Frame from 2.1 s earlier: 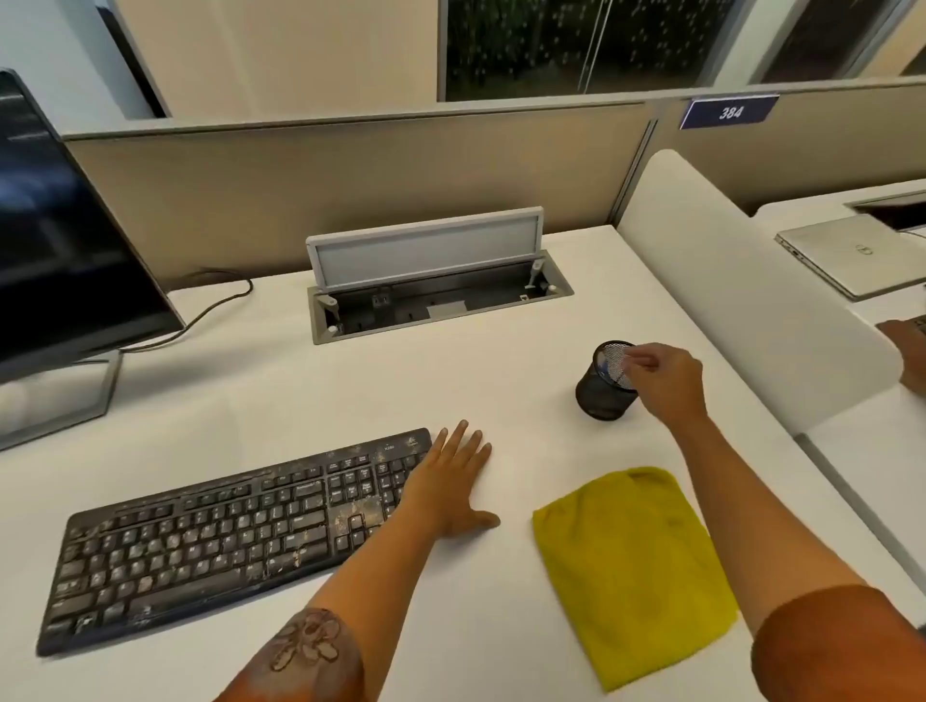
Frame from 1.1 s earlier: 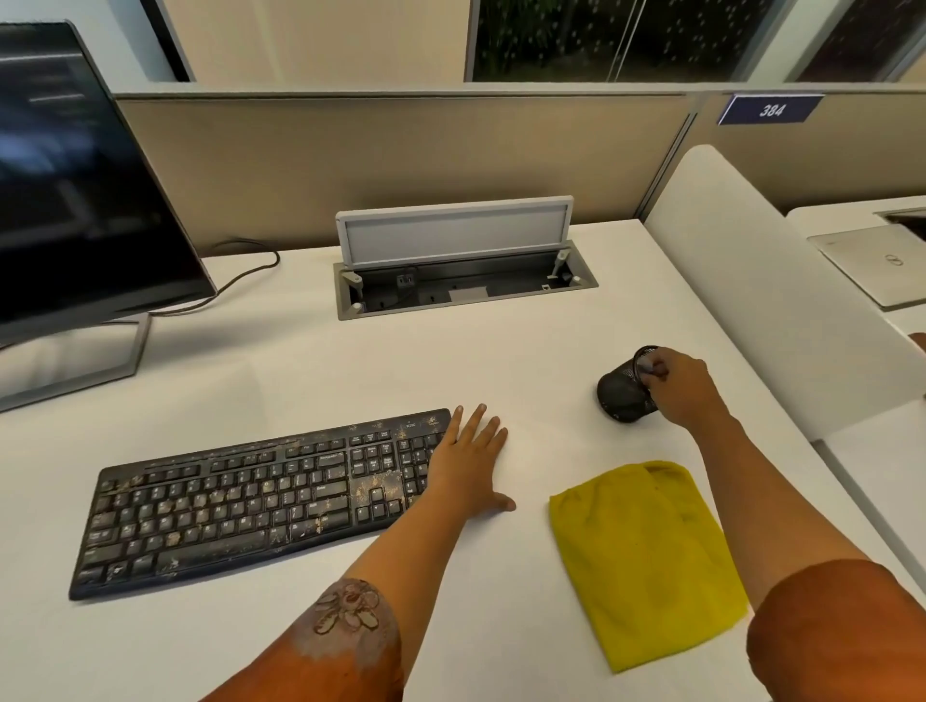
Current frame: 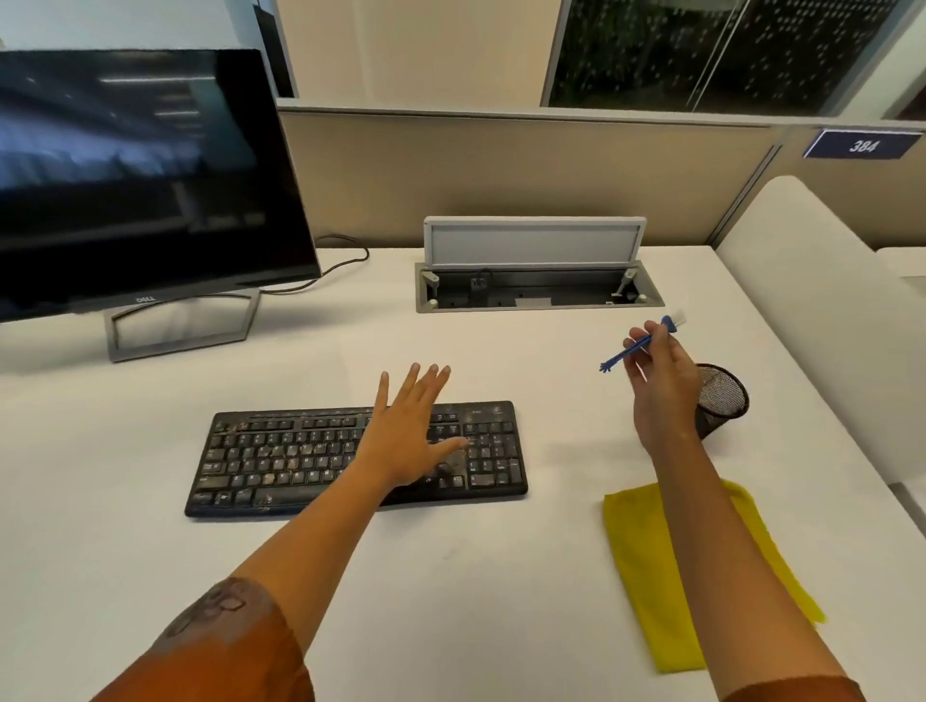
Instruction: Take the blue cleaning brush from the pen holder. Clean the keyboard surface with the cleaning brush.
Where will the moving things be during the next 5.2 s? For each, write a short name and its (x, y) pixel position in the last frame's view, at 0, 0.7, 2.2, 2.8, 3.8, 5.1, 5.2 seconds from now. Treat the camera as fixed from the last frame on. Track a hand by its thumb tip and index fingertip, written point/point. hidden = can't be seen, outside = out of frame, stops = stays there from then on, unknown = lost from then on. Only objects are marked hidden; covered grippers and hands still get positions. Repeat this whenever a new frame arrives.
blue cleaning brush: (641, 343) (442, 429) (291, 411) (248, 416) (225, 426) (209, 421) (210, 428)
left hand: (462, 435)/(438, 364) (245, 495)/(171, 484) (277, 531)/(198, 483) (237, 537)/(200, 479) stops
right hand: (649, 333)/(634, 328) (449, 409)/(435, 411) (284, 406)/(285, 409) (248, 413)/(247, 422) (221, 416)/(227, 432) (205, 415)/(213, 424) (209, 422)/(216, 432)

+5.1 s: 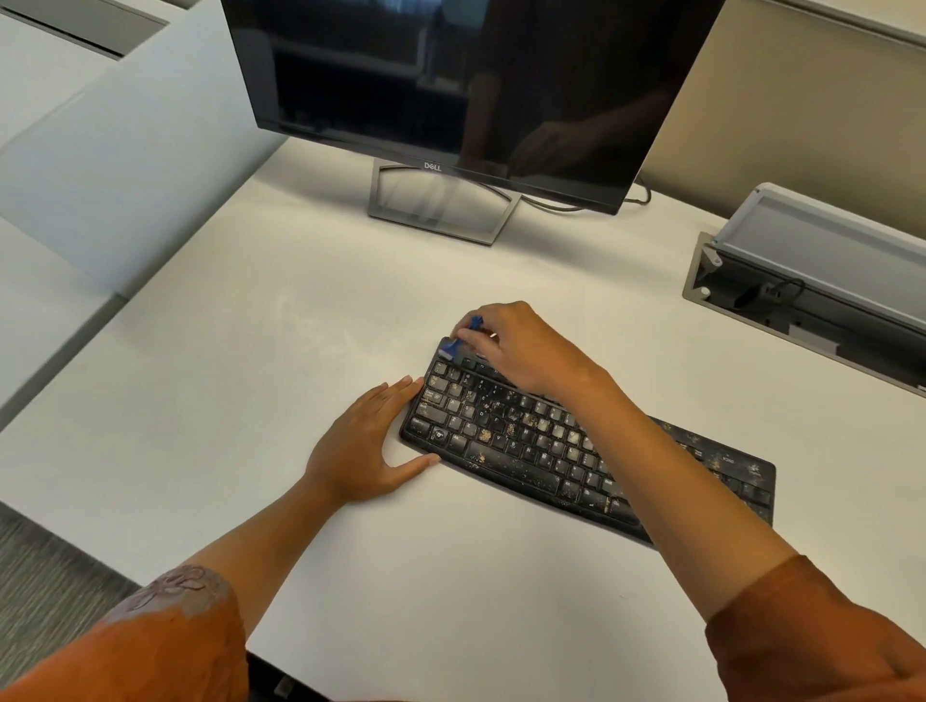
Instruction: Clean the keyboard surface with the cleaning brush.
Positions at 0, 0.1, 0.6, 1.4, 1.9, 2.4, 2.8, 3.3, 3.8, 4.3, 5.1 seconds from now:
blue cleaning brush: (462, 336) (458, 342) (487, 336) (504, 343) (514, 337) (520, 350) (540, 360) (564, 363) (575, 370) (608, 382) (635, 394)
right hand: (462, 329)/(458, 337) (461, 337)/(457, 346) (488, 321)/(486, 335) (502, 331)/(497, 345) (510, 330)/(502, 342) (521, 341)/(512, 354) (545, 353)/(533, 365) (568, 357)/(557, 372) (579, 364)/(566, 377) (616, 374)/(602, 385) (645, 386)/(630, 399)

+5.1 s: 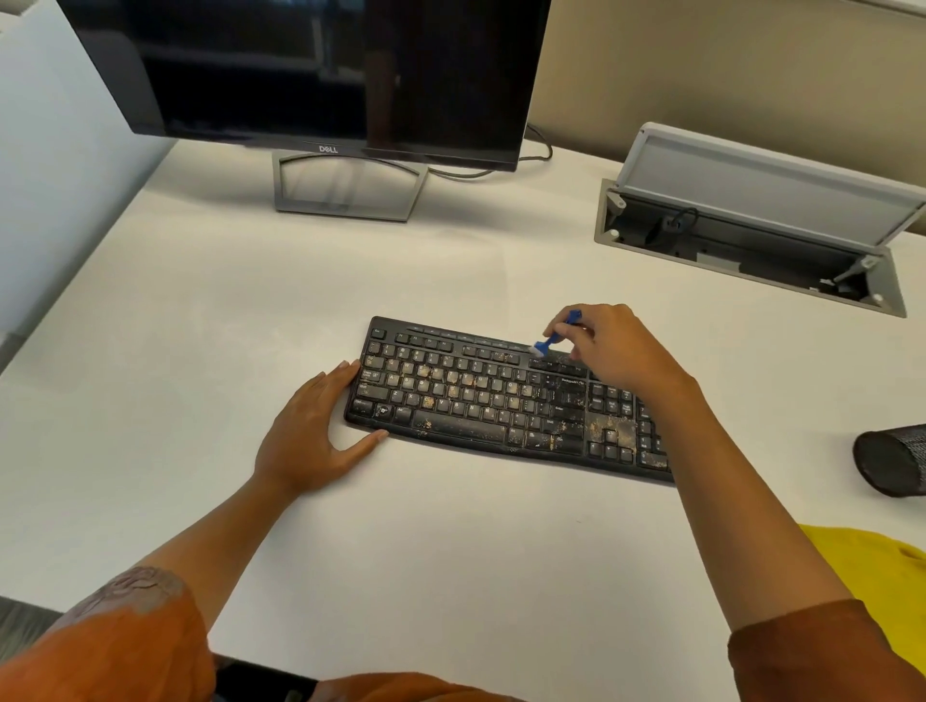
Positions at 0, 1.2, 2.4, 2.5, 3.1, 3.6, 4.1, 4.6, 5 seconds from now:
blue cleaning brush: (557, 334) (567, 345) (524, 342) (521, 325) (514, 334) (498, 326) (493, 344) (485, 338) (486, 329)
right hand: (564, 325)/(553, 341) (570, 332)/(559, 347) (530, 321)/(518, 337) (525, 315)/(513, 328) (525, 322)/(510, 340) (505, 319)/(490, 330) (502, 332)/(486, 353) (493, 318)/(478, 336) (493, 315)/(477, 333)

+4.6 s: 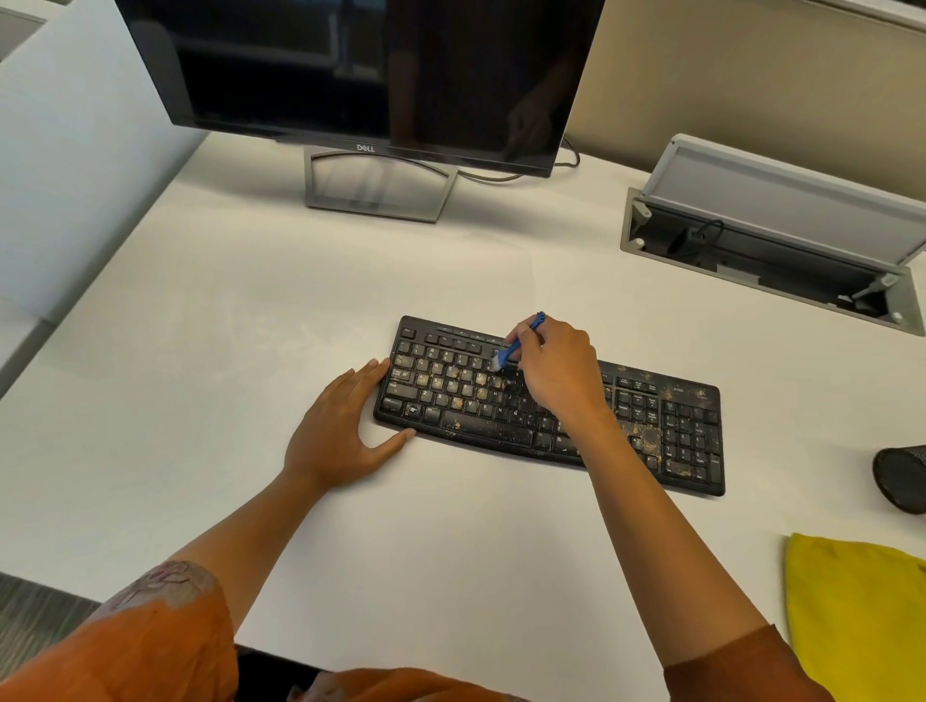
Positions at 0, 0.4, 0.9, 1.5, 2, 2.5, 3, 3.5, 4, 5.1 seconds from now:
blue cleaning brush: (518, 342) (519, 333) (505, 348) (471, 331) (493, 341) (501, 326) (493, 319) (472, 326) (473, 326) (455, 329)
right hand: (527, 322)/(510, 340) (527, 320)/(510, 337) (511, 330)/(496, 354) (474, 321)/(460, 335) (497, 325)/(490, 348) (509, 308)/(503, 328) (500, 311)/(486, 324) (481, 311)/(469, 334) (486, 308)/(471, 325) (463, 315)/(451, 336)

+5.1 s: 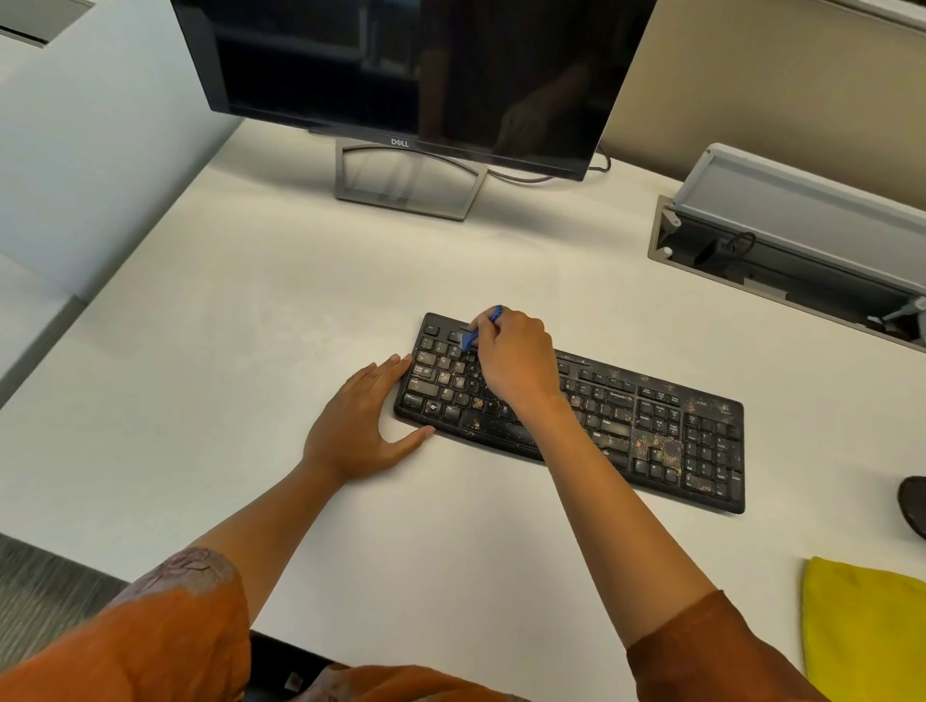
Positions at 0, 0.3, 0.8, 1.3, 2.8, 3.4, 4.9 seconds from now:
blue cleaning brush: (480, 329) (486, 318) (465, 330) (451, 338) (427, 329) (438, 342) (455, 356)
right hand: (490, 315)/(475, 335) (494, 310)/(477, 329) (471, 314)/(460, 333) (459, 320)/(448, 342) (420, 326)/(412, 335) (435, 331)/(431, 346) (448, 344)/(446, 362)

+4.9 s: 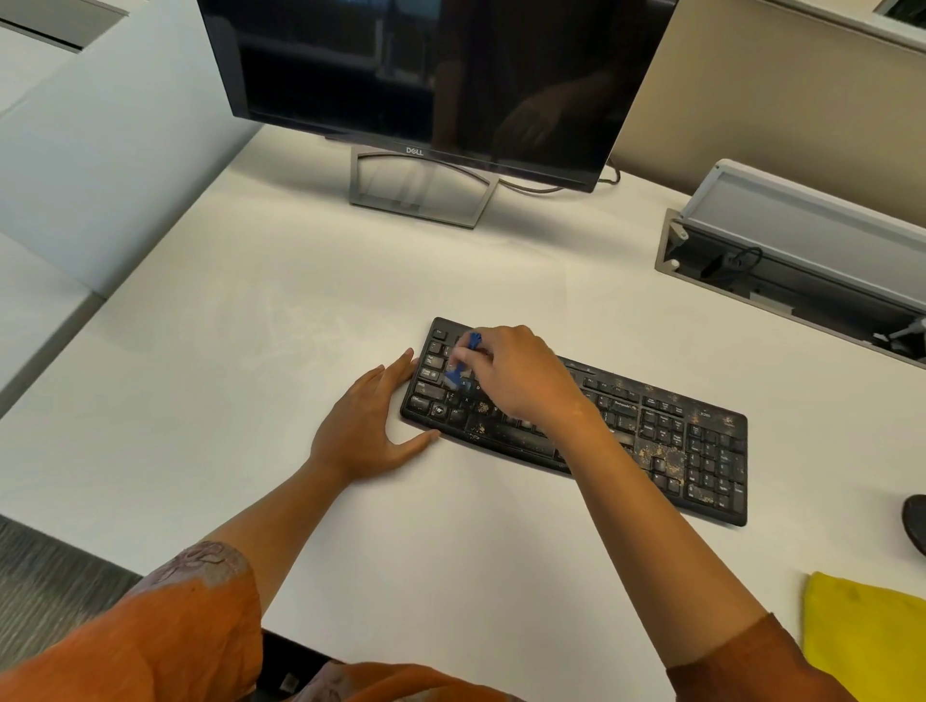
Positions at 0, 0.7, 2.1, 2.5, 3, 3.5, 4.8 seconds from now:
blue cleaning brush: (463, 360) (452, 377) (424, 389) (445, 404) (473, 373) (457, 401) (464, 379)
right hand: (457, 349)/(454, 366) (452, 375)/(441, 385) (423, 389)/(406, 390) (455, 405)/(432, 403) (475, 360)/(471, 378) (464, 381)/(458, 408) (468, 362)/(462, 379)

